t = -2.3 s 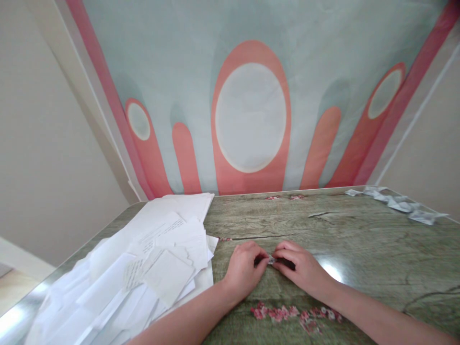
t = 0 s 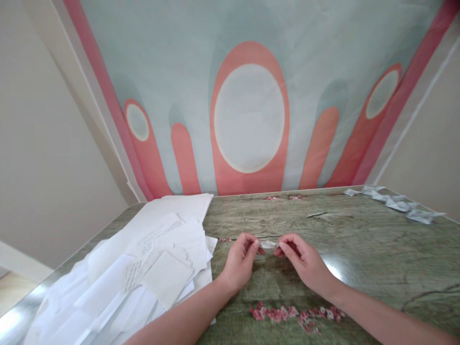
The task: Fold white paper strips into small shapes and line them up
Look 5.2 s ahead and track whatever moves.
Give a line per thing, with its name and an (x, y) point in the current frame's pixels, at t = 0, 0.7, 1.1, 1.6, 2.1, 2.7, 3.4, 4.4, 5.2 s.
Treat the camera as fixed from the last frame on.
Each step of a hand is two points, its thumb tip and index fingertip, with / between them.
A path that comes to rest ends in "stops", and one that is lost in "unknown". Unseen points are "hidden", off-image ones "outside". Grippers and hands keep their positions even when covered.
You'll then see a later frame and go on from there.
small folded white paper boat: (268, 245) (269, 249) (271, 249) (270, 246) (270, 245) (270, 246) (268, 253) (267, 254) (283, 230)
right hand: (283, 245)/(281, 248) (283, 249)/(280, 253) (281, 251)/(279, 254) (282, 248)/(281, 253) (281, 247)/(280, 250) (281, 247)/(278, 249) (278, 252)/(272, 253) (279, 252)/(276, 256) (295, 228)/(294, 232)

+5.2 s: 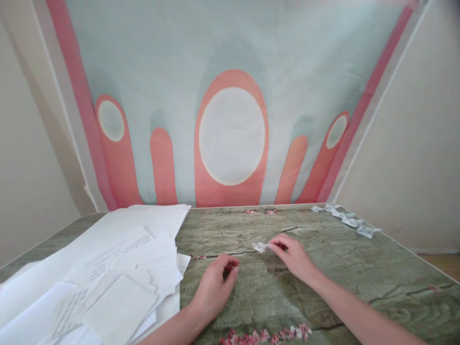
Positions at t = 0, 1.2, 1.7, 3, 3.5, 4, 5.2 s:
small folded white paper boat: (260, 247) (325, 212) stops
white paper square with printed text: (121, 309) (121, 309) (121, 309) (121, 309) (121, 309) (121, 309) (101, 310)
left hand: (235, 269)/(238, 267) (234, 270)/(238, 268) (235, 271)/(239, 269) (235, 271)/(239, 269) (235, 271)/(240, 270) (236, 287)/(243, 280) (124, 310)/(136, 307)
right hand: (271, 245)/(270, 249) (329, 214)/(332, 210) (327, 220)/(330, 216) unknown

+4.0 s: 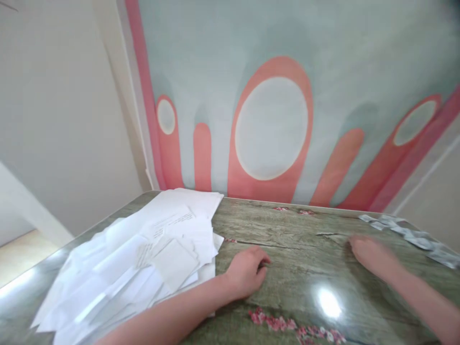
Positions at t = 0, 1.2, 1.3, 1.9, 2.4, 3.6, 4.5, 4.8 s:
white paper square with printed text: (174, 264) (170, 254) (183, 259) (283, 272) (282, 281) (287, 287) (283, 281) (283, 284)
left hand: (263, 271)/(270, 267) (177, 261)/(183, 263) (184, 257)/(189, 259) (273, 266)/(265, 255) (274, 285)/(269, 255) (276, 291)/(272, 303) (295, 329)/(296, 295) (287, 331)/(292, 299)
right hand: (346, 245)/(342, 248) (334, 302)/(309, 286) (334, 303)/(309, 285) (312, 305)/(301, 280) (306, 307)/(295, 299) (308, 296)/(302, 294) (296, 278)/(291, 275) (297, 279)/(293, 275)

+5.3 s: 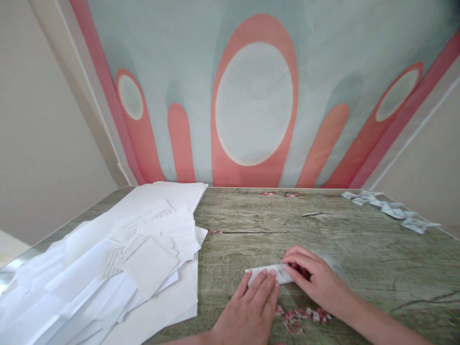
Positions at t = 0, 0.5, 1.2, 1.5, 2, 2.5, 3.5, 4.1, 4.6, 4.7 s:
left hand: (275, 324)/(279, 287) outside/(280, 287) unknown
right hand: (289, 268)/(282, 268) (285, 268)/(282, 275) (286, 270)/(281, 272) (286, 270)/(280, 271) (286, 271)/(281, 271) (287, 270)/(281, 271) (287, 271)/(282, 271) (301, 277)/(291, 270) (298, 305)/(283, 278) (298, 306)/(283, 278)

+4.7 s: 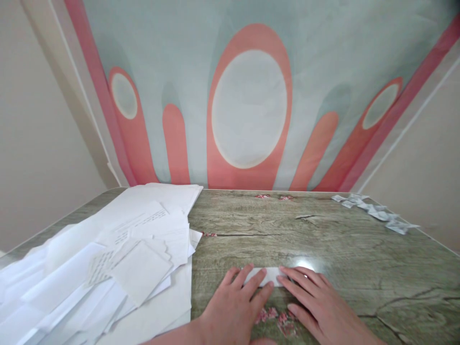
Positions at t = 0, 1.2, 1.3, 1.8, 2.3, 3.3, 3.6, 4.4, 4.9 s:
white paper square with printed text: (267, 277) (267, 275) (267, 276) (266, 264) (266, 264) (267, 265) (267, 265) (262, 266) (261, 266)
left hand: outside/(276, 287) outside/(279, 286) (282, 342)/(278, 286) (278, 318)/(275, 274) (277, 318)/(275, 274) (281, 318)/(275, 276) (282, 324)/(277, 276) (274, 318)/(259, 274) (269, 319)/(250, 275)
right hand: (291, 308)/(278, 281) (290, 319)/(275, 286) (290, 320)/(275, 286) (291, 313)/(276, 276) (289, 317)/(274, 275) (290, 300)/(281, 272) stops

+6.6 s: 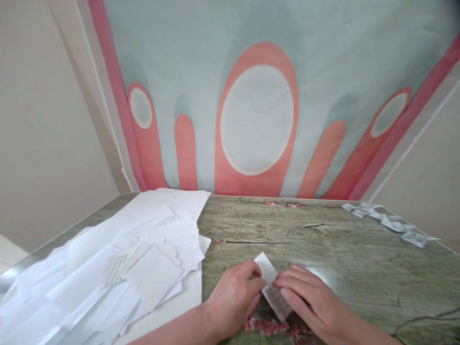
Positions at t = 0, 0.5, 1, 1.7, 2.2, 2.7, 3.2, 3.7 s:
white paper square with printed text: (272, 286) (272, 280) (269, 273) (270, 269) stops
left hand: (257, 291)/(266, 291) (257, 288)/(265, 287) (263, 285)/(260, 295) (274, 299)/(276, 277) (289, 331)/(277, 279) (289, 331)/(276, 278) (285, 329)/(274, 278) (285, 328)/(273, 278)
right hand: (287, 297)/(275, 294) (293, 287)/(274, 289) (283, 281)/(289, 295) (277, 269)/(287, 281) (283, 264)/(282, 262) (274, 259)/(269, 260) (275, 259)/(273, 263) (274, 261)/(274, 262)

